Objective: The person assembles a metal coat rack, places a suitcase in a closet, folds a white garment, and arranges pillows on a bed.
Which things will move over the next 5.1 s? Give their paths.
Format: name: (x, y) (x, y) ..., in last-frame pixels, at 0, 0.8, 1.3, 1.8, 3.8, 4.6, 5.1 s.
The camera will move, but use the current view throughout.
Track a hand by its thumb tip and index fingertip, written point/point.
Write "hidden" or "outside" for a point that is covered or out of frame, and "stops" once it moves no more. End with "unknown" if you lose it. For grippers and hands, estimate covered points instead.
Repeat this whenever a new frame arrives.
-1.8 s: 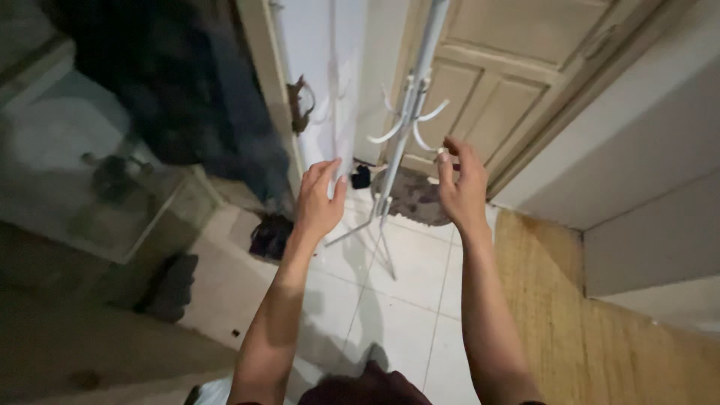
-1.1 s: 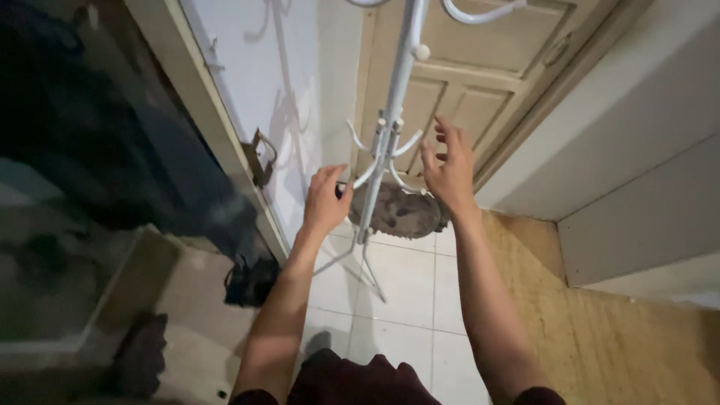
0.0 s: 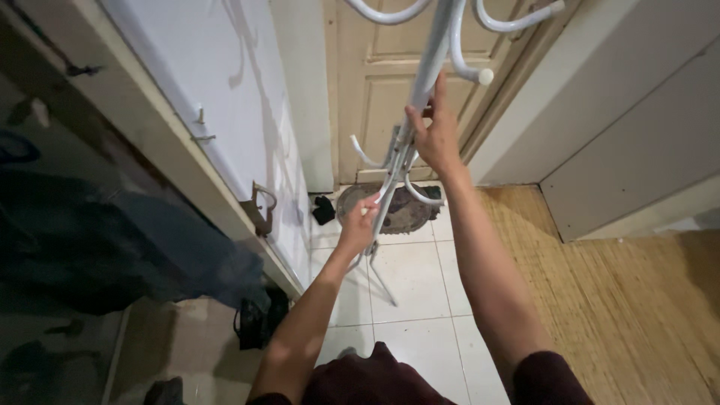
white metal coat rack: (403, 149) (464, 159) (490, 159) (508, 127) (565, 96) (573, 115) (566, 116)
left hand: (375, 209)/(375, 207) (407, 171)/(413, 175) (430, 156)/(436, 159) (455, 132)/(462, 137) (514, 116)/(520, 122) (511, 137)/(517, 143) (507, 139)/(512, 145)
right hand: (410, 110)/(446, 68) (507, 103)/(565, 74) (537, 95)/(604, 61) (558, 60)/(623, 22) (632, 39)/(636, 52) (624, 63)/(693, 30) (613, 66)/(678, 35)

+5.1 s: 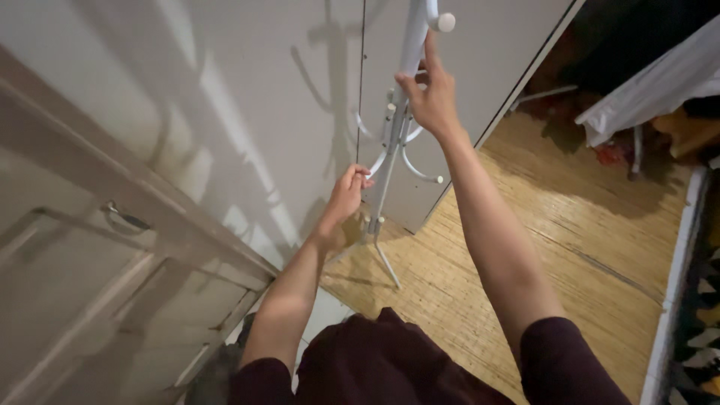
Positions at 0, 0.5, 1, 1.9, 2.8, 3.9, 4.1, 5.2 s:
white metal coat rack: (395, 135) (387, 136) (376, 128) (382, 124) (367, 134) (336, 99) stops
left hand: (360, 174)/(368, 175) (350, 171)/(357, 168) (343, 169)/(345, 166) (346, 172)/(355, 169) (333, 171)/(336, 167) (304, 166)/(294, 150) (319, 177)/(312, 161) (491, 361)/(506, 345)
right hand: (401, 77)/(433, 27) (388, 78)/(416, 31) (370, 78)/(395, 33) (377, 78)/(403, 28) (357, 85)/(378, 46) (408, 123)/(426, 96) (421, 144)/(435, 121) outside

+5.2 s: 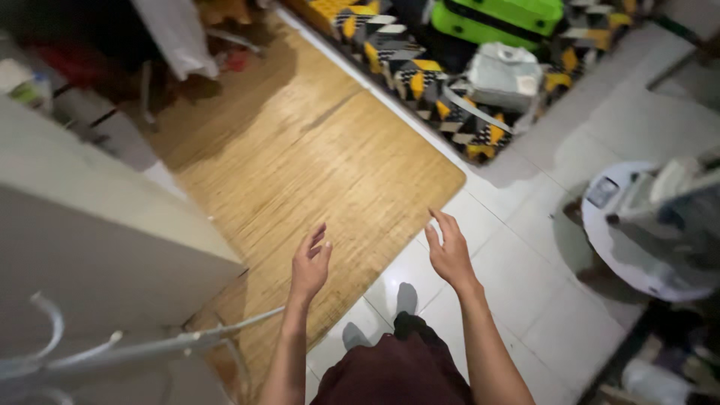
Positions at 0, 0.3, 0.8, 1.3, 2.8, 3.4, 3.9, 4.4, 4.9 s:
left hand: (329, 243)/(322, 224) (374, 236)/(370, 218) (435, 194)/(432, 179) (412, 131)/(411, 118) outside outside outside outside outside
right hand: (429, 226)/(432, 210) (480, 242)/(483, 226) (516, 214)/(519, 198) (494, 151)/(498, 141) outside outside outside outside outside

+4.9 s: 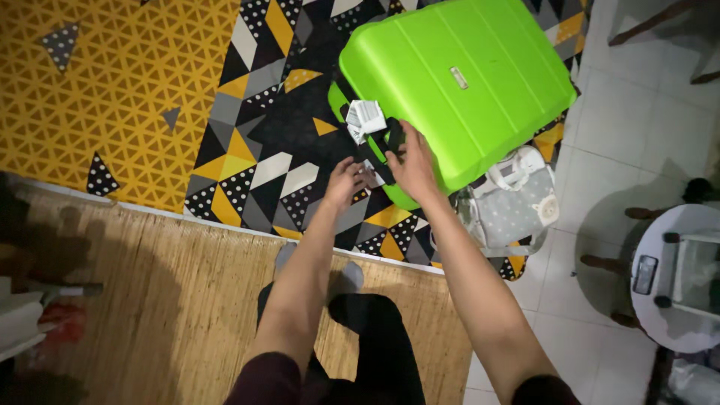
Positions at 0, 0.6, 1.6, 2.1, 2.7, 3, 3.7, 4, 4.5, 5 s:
lime green suitcase: (454, 97) (462, 98) (472, 95) (523, 61) (522, 47) (523, 51) (552, 46) (554, 79) (572, 111) (597, 182)
left hand: (355, 166)/(353, 158) (364, 148)/(369, 145) (447, 124)/(446, 129) (562, 75)/(555, 86) (515, 63)/(501, 71) (526, 60)/(516, 62) (665, 40)/(635, 31) outside/(669, 58) outside/(697, 162) outside
right hand: (387, 156)/(401, 122) (386, 144)/(390, 123) (486, 151)/(513, 112) (582, 105)/(616, 73) (613, 79)/(635, 62) (608, 79)/(628, 60) outside outside (719, 194)/outside outside

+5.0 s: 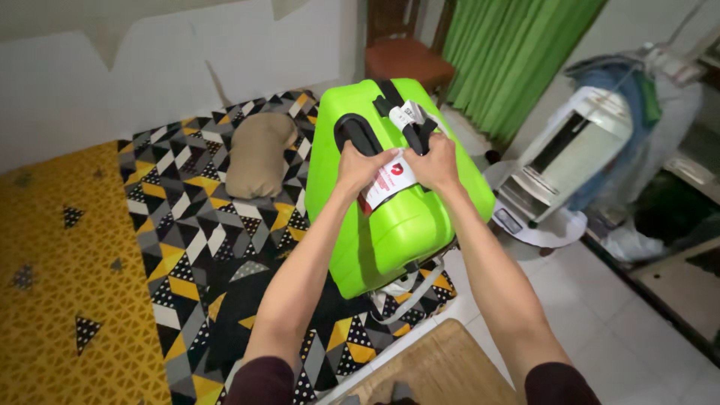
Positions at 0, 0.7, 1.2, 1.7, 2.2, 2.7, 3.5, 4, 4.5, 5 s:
lime green suitcase: (394, 186) (515, 222) (688, 276) outside outside outside outside outside outside outside
left hand: (395, 153)/(377, 150) (544, 165)/(517, 165) outside/(707, 210) outside outside outside outside outside outside outside
right hand: (408, 150)/(424, 148) (561, 167)/(574, 163) outside outside outside outside outside outside outside outside

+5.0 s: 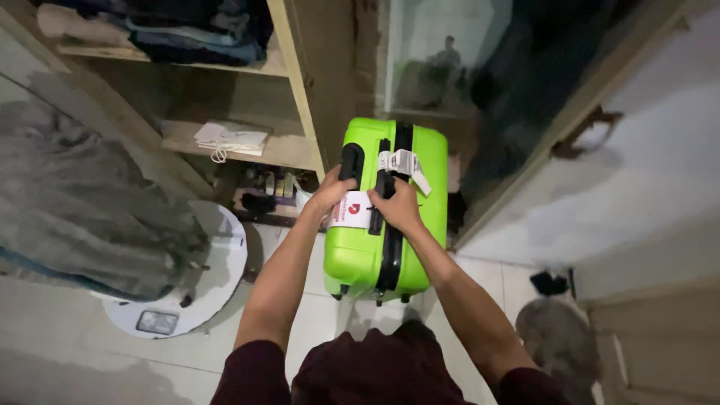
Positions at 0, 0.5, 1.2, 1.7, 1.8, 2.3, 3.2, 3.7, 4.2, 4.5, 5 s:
lime green suitcase: (387, 208) (406, 185) (409, 158) (410, 168) (406, 169) (409, 179) (403, 142) (394, 147) (387, 149) (384, 152) (377, 155)
left hand: (352, 184)/(352, 170) (375, 159)/(363, 138) (372, 145)/(373, 127) (376, 151)/(387, 145) (376, 150)/(385, 144) (377, 150)/(387, 145) (378, 172)/(365, 147) (371, 177)/(352, 151) (366, 180)/(347, 156) (362, 182)/(346, 161) (355, 184)/(341, 166)
right hand: (369, 192)/(377, 186) (389, 158)/(396, 151) (388, 140)/(397, 137) (394, 145)/(405, 138) (392, 145)/(404, 137) (390, 147)/(402, 147) (391, 180)/(406, 149) (389, 189)/(395, 155) (383, 190)/(390, 156) (380, 191)/(392, 152) (376, 191)/(388, 160)

